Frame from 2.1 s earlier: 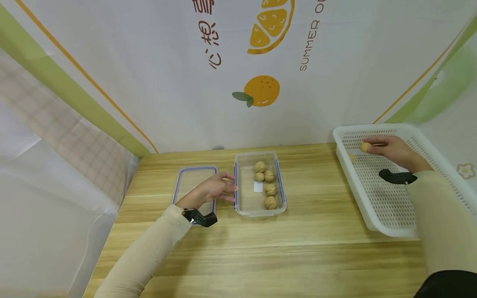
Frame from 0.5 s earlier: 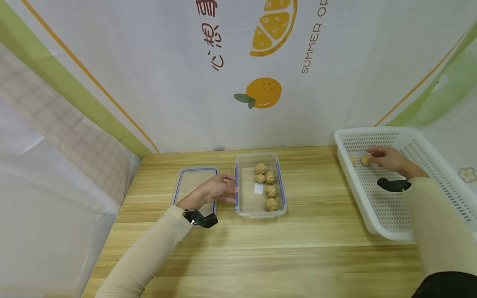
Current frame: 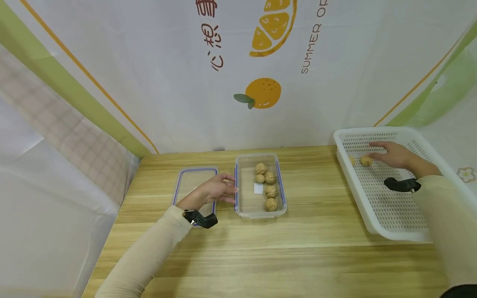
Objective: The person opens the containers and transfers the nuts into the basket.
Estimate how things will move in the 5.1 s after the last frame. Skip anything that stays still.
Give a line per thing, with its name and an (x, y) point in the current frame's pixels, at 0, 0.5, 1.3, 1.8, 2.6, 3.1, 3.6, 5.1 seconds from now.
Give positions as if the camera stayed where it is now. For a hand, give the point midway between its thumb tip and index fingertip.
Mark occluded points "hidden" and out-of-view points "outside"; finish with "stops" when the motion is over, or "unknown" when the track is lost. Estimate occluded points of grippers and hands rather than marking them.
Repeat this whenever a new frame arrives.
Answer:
right hand: (367, 149) (366, 145) (343, 144) (324, 149) (284, 161) (269, 170) (256, 177) (247, 184)

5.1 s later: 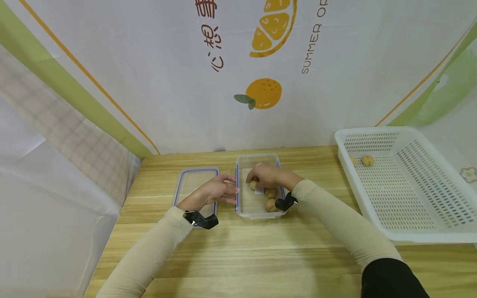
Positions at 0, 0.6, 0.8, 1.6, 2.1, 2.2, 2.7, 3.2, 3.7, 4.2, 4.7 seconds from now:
small walnut: (254, 185) (252, 183) (252, 181) (253, 176) (261, 167) (264, 165) (286, 152) (314, 140) (345, 134) (366, 137) (382, 144)
right hand: (248, 185) (246, 183) (246, 181) (247, 176) (255, 168) (258, 166) (281, 152) (309, 138) (341, 133) (360, 135) (378, 142)

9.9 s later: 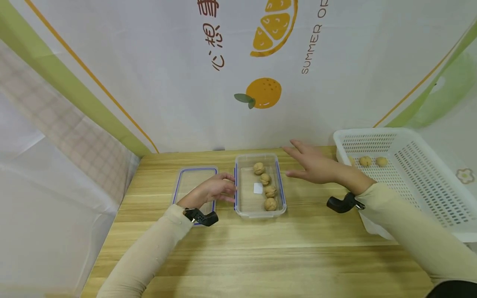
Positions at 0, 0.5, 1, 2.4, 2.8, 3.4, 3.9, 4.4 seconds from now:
large walnut: (259, 168) (259, 168) (259, 168) (249, 171) (247, 173) (247, 172) (249, 169) (248, 165)
right hand: (282, 161) (264, 162) (254, 164) (245, 171) (242, 175) (240, 175) (244, 171) (242, 166)

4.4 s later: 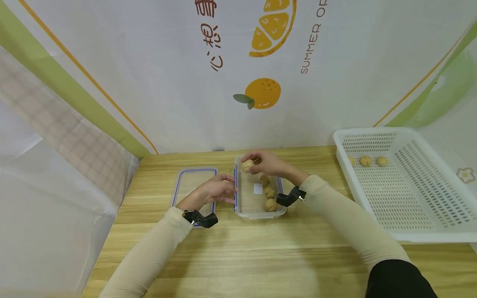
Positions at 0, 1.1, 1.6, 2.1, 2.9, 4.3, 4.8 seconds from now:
large walnut: (247, 166) (290, 151) (324, 150) (353, 151) (366, 164) (358, 172) (357, 172)
right hand: (242, 167) (284, 152) (319, 149) (348, 150) (361, 163) (351, 173) (351, 172)

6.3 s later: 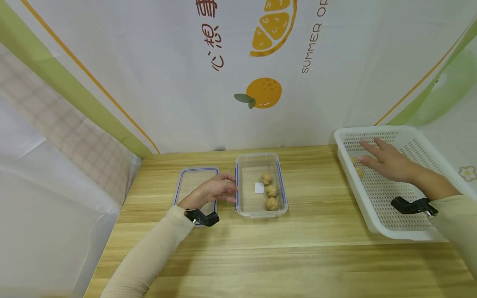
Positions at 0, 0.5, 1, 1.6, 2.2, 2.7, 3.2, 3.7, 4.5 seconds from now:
walnut: (266, 178) (266, 178) (266, 178) (266, 178) (266, 178) (266, 178) (266, 178) (264, 178) (256, 179)
right hand: (359, 150) (343, 153) (321, 157) (296, 163) (279, 165) (263, 165) (255, 170) (256, 175) (251, 178)

